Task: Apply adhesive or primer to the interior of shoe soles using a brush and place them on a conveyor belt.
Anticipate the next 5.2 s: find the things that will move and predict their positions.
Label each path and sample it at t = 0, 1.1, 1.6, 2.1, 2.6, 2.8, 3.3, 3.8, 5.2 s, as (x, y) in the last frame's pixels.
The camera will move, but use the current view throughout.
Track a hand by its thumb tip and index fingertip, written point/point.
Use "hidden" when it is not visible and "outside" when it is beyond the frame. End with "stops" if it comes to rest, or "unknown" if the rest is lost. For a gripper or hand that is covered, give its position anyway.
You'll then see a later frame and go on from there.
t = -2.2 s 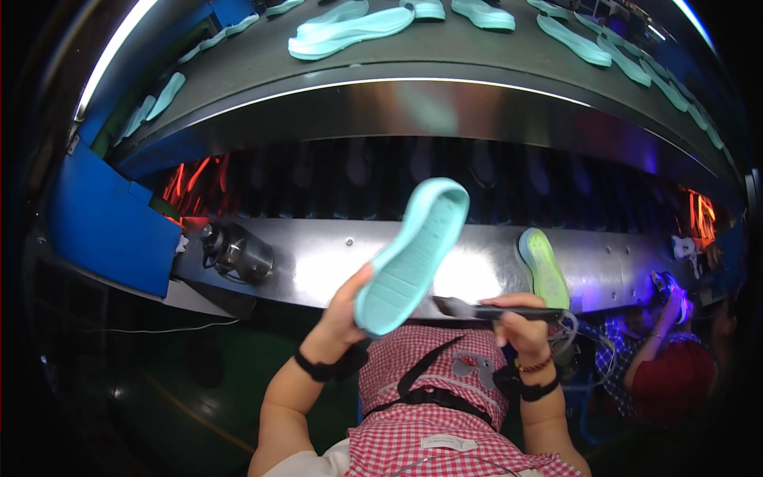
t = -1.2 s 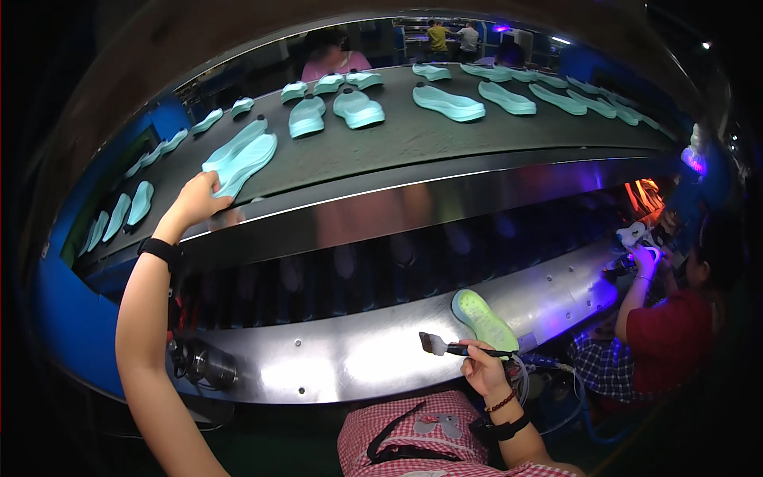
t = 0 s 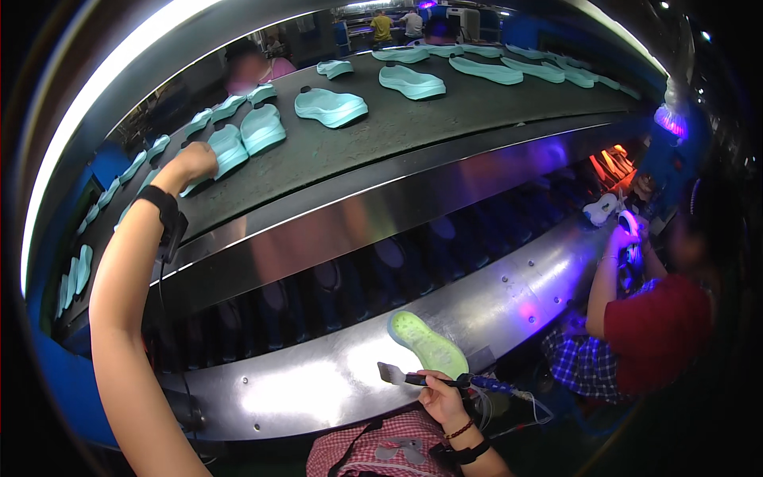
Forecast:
black-handled glue brush: (420, 379) (419, 375) (415, 383) (421, 369) (423, 365) (421, 364) (427, 362) (440, 355) (407, 376)
turquoise shoe sole: (141, 192) (141, 201) (132, 223) (132, 261) (143, 301) (215, 388) (307, 410) (306, 409) (313, 399)
turquoise shoe sole: (194, 176) (257, 140) stops
turquoise shoe sole: (227, 150) (306, 130) stops
turquoise shoe sole: (262, 129) (338, 103) stops
left hand: (209, 175)/(211, 167) (121, 241)/(116, 210) (120, 258)/(117, 246) (107, 286)/(105, 273) (144, 364)/(152, 337) (199, 389)/(234, 384) (300, 412)/(317, 404) (293, 409)/(316, 400) (293, 396)/(319, 386)
right hand: (428, 379)/(419, 373) (428, 374)/(420, 368) (423, 381)/(415, 375) (431, 369)/(422, 362) (432, 365)/(426, 358) (430, 364)/(424, 357) (438, 362)/(431, 356) (449, 355)/(444, 350) (418, 378)/(407, 367)

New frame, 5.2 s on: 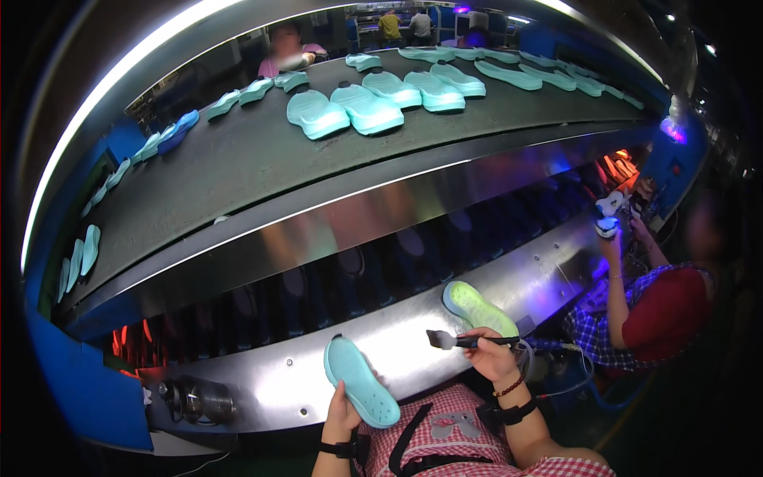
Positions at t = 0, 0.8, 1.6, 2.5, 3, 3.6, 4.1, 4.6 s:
black-handled glue brush: (470, 341) (400, 328) (424, 340) (427, 388) (420, 359) (433, 394) (429, 380) (427, 390)
turquoise shoe sole: (361, 382) (381, 364) (392, 365) (393, 371) (378, 354) (332, 359) (329, 356) (354, 326)
left hand: (344, 379)/(366, 368) (329, 350)/(380, 331) (337, 356)/(387, 337) (337, 366)/(385, 345) (321, 348)/(373, 325) (275, 371)/(322, 322) (271, 373)/(316, 324) (323, 370)/(364, 343)
right hand: (480, 342)/(469, 333) (401, 330)/(393, 319) (421, 349)/(414, 337) (429, 392)/(417, 383) (419, 371)/(409, 360) (435, 405)/(420, 395) (431, 389)/(421, 378) (427, 397)/(415, 388)

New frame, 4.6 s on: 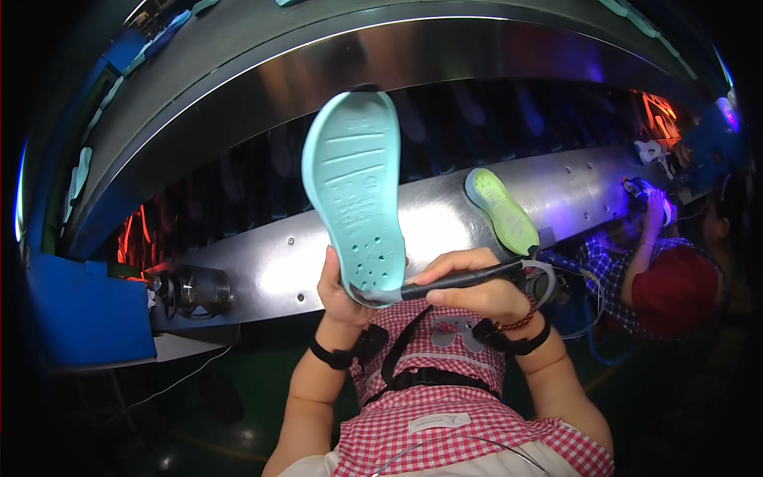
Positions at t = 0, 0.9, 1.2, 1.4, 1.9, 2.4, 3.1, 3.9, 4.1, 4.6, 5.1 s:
black-handled glue brush: (432, 286) (484, 286) (485, 293) (449, 278) (447, 259) (420, 296) (451, 304) (426, 270) (432, 278) (434, 268) (463, 302)
turquoise shoe sole: (355, 197) (405, 260) (381, 249) (361, 259) (388, 244) (355, 241) (330, 242) (344, 204) (345, 205) (353, 183) (418, 248)
left hand: (314, 249)/(366, 218) (346, 252)/(385, 251) (286, 234)/(348, 237) (305, 232)/(373, 215) (320, 228)/(385, 203) (286, 240)/(341, 201) (248, 253)/(311, 191) (306, 256)/(350, 208) (308, 248)/(355, 208) (309, 228)/(359, 196) (376, 244)/(402, 244)
right hand: (430, 295)/(418, 282) (477, 298)/(462, 289) (481, 311)/(468, 297) (445, 296)/(432, 274) (440, 269)/(430, 252) (414, 297)/(407, 286) (445, 311)/(432, 299) (426, 271)/(416, 261) (428, 289)/(421, 272) (427, 281)/(419, 264) (461, 313)/(442, 311)

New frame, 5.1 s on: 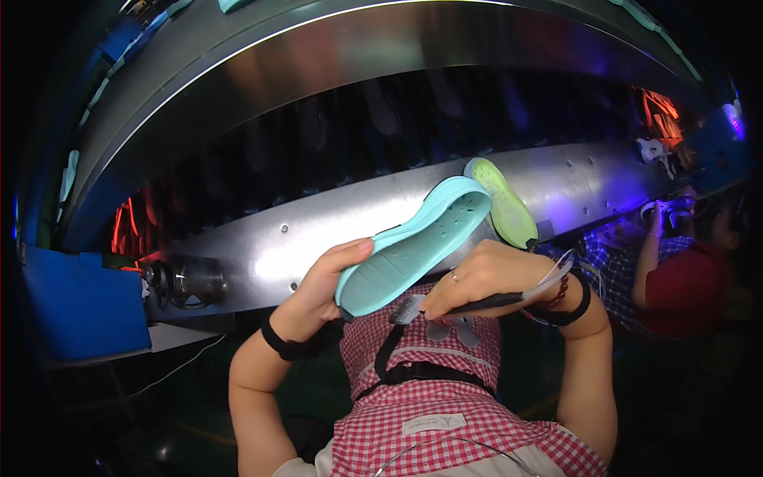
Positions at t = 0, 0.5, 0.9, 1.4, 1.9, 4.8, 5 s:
black-handled glue brush: (459, 305) (455, 296) (445, 272) (480, 251) (494, 221) (491, 215) (492, 214)
turquoise shoe sole: (414, 247) (401, 266) (401, 237) (339, 234) (77, 154) stops
left hand: (370, 242)/(397, 241) (363, 255)/(383, 259) (358, 241)/(390, 234) (299, 265)/(332, 240) (81, 185)/(92, 168) unknown
right hand: (457, 317)/(437, 314) (469, 298)/(449, 300) (453, 275)/(436, 259) (490, 253)/(478, 240) (505, 224)/(497, 211) (497, 217)/(487, 206) (496, 216)/(488, 204)

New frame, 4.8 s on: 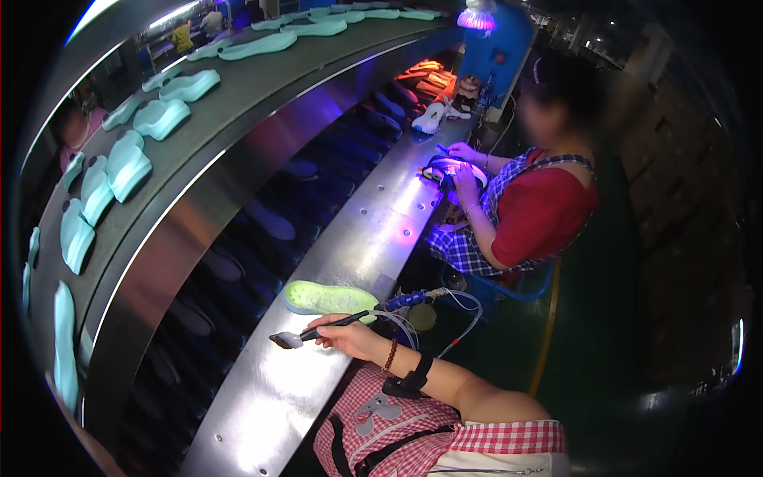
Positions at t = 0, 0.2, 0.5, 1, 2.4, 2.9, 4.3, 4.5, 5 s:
black-handled glue brush: (316, 332) (314, 332) (315, 326) (294, 392) (264, 390) (288, 406) (327, 431) (319, 430) (316, 408)
turquoise shoe sole: hidden hidden (243, 454) (285, 412) (274, 412) (242, 415) (258, 397) (282, 417) (268, 429)
right hand: (320, 329)/(309, 326) (316, 332)/(305, 327) (318, 333)/(308, 323) (301, 396)/(288, 388) (272, 407)/(259, 401) (302, 427)/(283, 423) (331, 443)/(313, 445) (330, 433)/(314, 437) (332, 414)/(311, 414)

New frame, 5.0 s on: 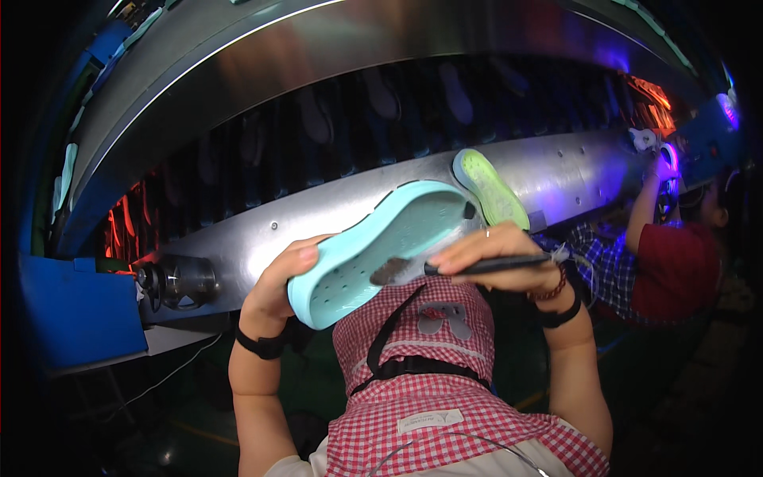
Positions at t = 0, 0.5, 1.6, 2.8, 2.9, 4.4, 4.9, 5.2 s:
black-handled glue brush: (457, 267) (424, 243) (416, 264) (447, 286) (443, 288) (477, 216) (472, 216) (484, 220)
turquoise shoe sole: (381, 252) (358, 253) (303, 208) (408, 245) (409, 250) (59, 147) (66, 140) (66, 140)
turquoise shoe sole: outside outside outside outside outside outside outside (193, 7)
left hand: (310, 247)/(354, 246) (295, 232)/(364, 208) (247, 254)/(306, 192) (364, 228)/(393, 228) (367, 231)/(395, 232) (59, 213)/(67, 167) (209, 37)/(173, 18) (172, 40)/(165, 37)
right hand: (463, 286)/(448, 270) (411, 260)/(403, 242) (424, 279)/(410, 263) (450, 302)/(430, 299) (450, 298)/(429, 295) (496, 217)/(481, 207) (483, 217)/(475, 205) (488, 225)/(483, 211)

